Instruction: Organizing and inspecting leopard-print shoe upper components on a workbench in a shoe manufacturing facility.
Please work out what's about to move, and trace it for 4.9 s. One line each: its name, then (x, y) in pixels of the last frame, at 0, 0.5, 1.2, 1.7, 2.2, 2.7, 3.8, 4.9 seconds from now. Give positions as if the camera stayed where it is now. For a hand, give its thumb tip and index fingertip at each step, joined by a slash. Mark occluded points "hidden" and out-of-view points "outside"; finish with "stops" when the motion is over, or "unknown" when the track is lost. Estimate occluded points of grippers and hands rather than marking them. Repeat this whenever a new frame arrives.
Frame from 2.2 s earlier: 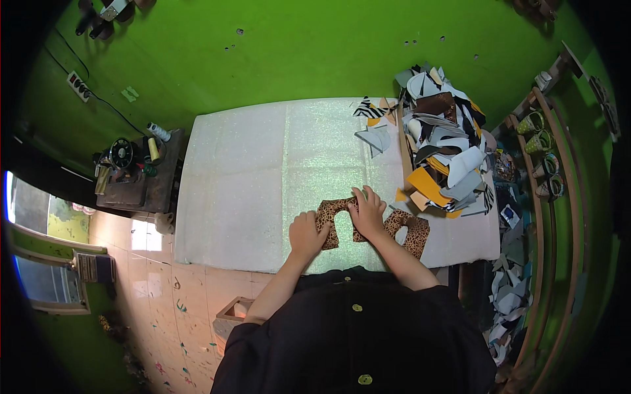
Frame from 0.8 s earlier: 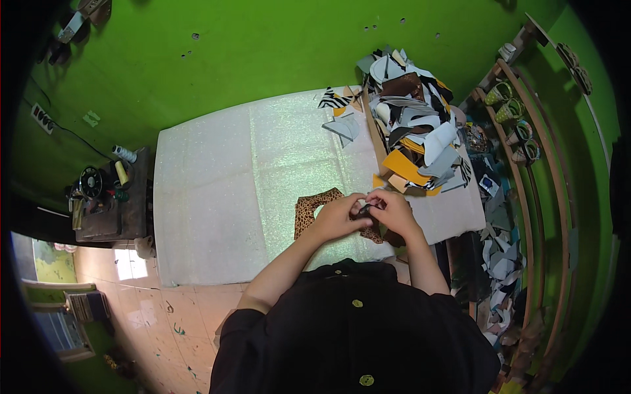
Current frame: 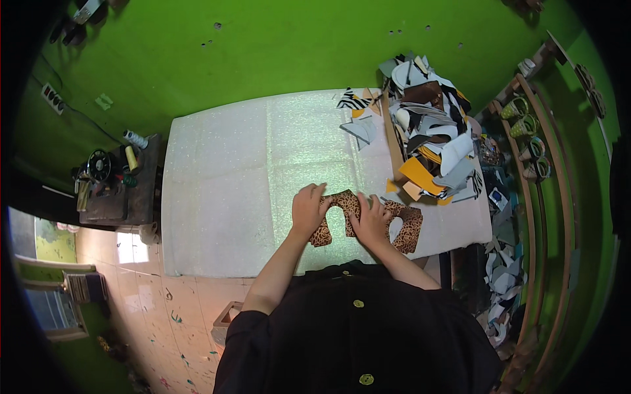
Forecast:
leopard-print U-shaped shoe upper: (406, 215) (393, 211) (345, 201) (328, 203) (326, 204) (332, 200) (334, 201) (328, 205)
left hand: (330, 201)/(324, 188) (340, 211)/(342, 193) (337, 205)/(333, 202) (328, 208)/(318, 189) (326, 214)/(325, 187) (328, 222)/(312, 194) (325, 218)/(302, 197) (340, 202)/(337, 185)
right hand: (353, 214)/(358, 199) (396, 218)/(401, 209) (354, 206)/(355, 198) (337, 210)/(340, 190) (335, 213)/(334, 193) (341, 214)/(354, 191) (338, 216)/(359, 196) (394, 217)/(395, 205)

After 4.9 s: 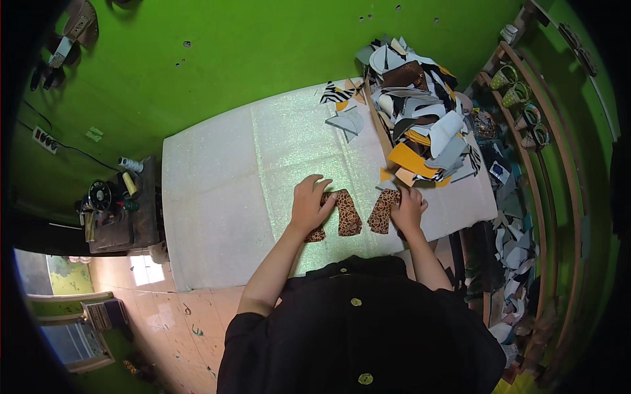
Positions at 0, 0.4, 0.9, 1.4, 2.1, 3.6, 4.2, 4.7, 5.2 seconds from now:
leopard-print U-shaped shoe upper: (389, 201) (391, 200) (387, 208) (338, 201) (324, 198) (324, 191) (315, 203) stops
leopard-print U-shaped shoe upper: (402, 75) (402, 75) (402, 75) (402, 75) (402, 75) (402, 75) (403, 76) (397, 76) (413, 60)
left hand: (334, 198)/(329, 181) (366, 205)/(366, 192) (383, 217)/(390, 184) (332, 208)/(330, 198) (322, 209)/(318, 185) (323, 216)/(306, 196) (356, 183)/(350, 167) (367, 175)/(366, 161) (381, 151)/(380, 136)
right hand: (394, 206)/(393, 193) (402, 209)/(404, 199) (393, 212)/(392, 203) (354, 201)/(354, 188) (334, 207)/(333, 187) (334, 214)/(339, 188) (415, 88)/(417, 79) (408, 90)/(410, 81) (430, 55)/(426, 51)

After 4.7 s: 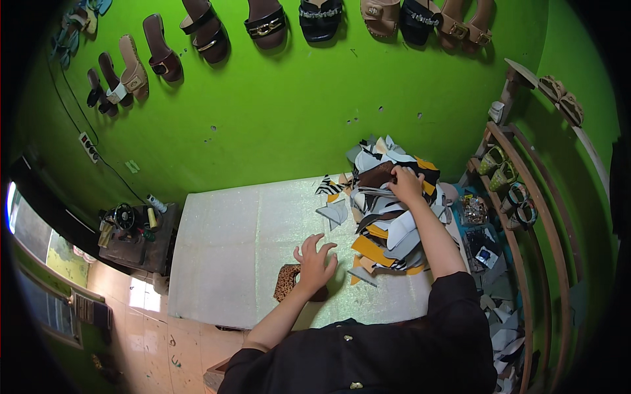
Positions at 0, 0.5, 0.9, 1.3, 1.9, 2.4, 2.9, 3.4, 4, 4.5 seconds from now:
leopard-print U-shaped shoe upper: (378, 174) (383, 162) (352, 210) (313, 269) (291, 273) (291, 269) (292, 268) (299, 273) stops
leopard-print U-shaped shoe upper: hidden (378, 176) (378, 176) (378, 176) (378, 176) (378, 176) (378, 176) (378, 176) (379, 178) (396, 166)
left hand: (335, 259)/(335, 248) (343, 241)/(343, 229) (358, 225)/(330, 191) (305, 260)/(304, 260) (282, 271)/(277, 263) (301, 282)/(282, 264) (299, 276)/(298, 264) (301, 276)/(296, 261) (298, 262)/(296, 255) (306, 260)/(305, 254)
right hand: (389, 187)/(391, 178) (402, 155)/(400, 151) (368, 196)/(366, 189) (322, 275)/(319, 259) (308, 278)/(313, 265) (306, 283)/(312, 259) (308, 278)/(306, 265) (303, 261)/(304, 246) (395, 181)/(400, 173) (408, 154)/(409, 148)

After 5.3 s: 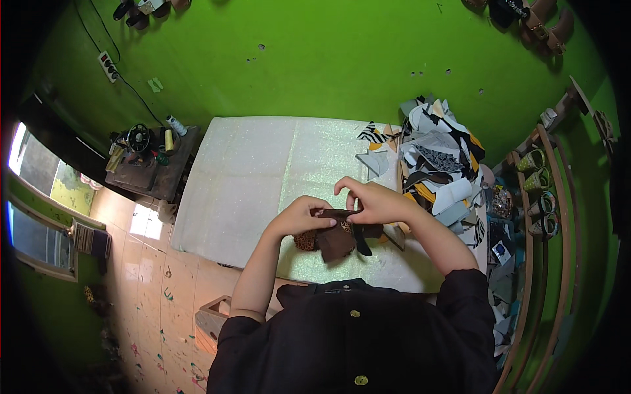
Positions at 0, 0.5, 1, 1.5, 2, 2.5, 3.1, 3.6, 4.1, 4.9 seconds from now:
leopard-print U-shaped shoe upper: (338, 225) (336, 224) (330, 228) (329, 213) stops
left hand: (334, 226)/(337, 212) (321, 235)/(325, 214) (311, 236)/(312, 215) (322, 223)/(324, 198) (326, 220)/(329, 205) (320, 238)/(304, 211) (326, 226)/(324, 205) (327, 220)/(329, 208) (325, 221)/(327, 210) (323, 239)/(307, 212)
right hand: (351, 221)/(337, 195) (350, 239)/(344, 225) (345, 238)/(350, 227) (332, 223)/(337, 198) (329, 224)/(333, 205) (330, 242)/(342, 212) (331, 226)/(335, 209) (332, 221)/(336, 211) (335, 224)/(336, 211) (330, 243)/(355, 214)

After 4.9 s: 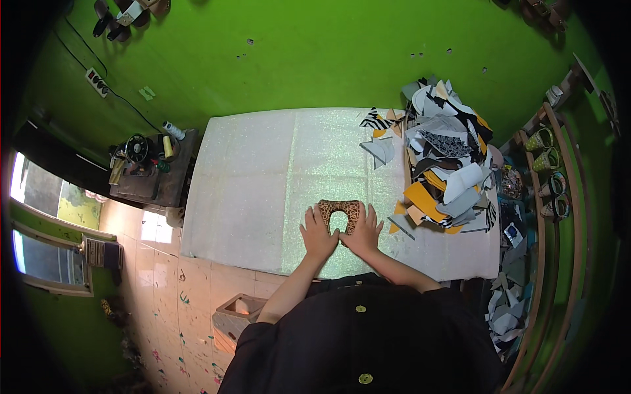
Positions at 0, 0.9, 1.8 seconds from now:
left hand: (333, 232)/(314, 206) (355, 246)/(350, 226) (354, 248)/(352, 233)
right hand: (341, 236)/(364, 204) (365, 241)/(372, 229) (368, 237)/(371, 231)

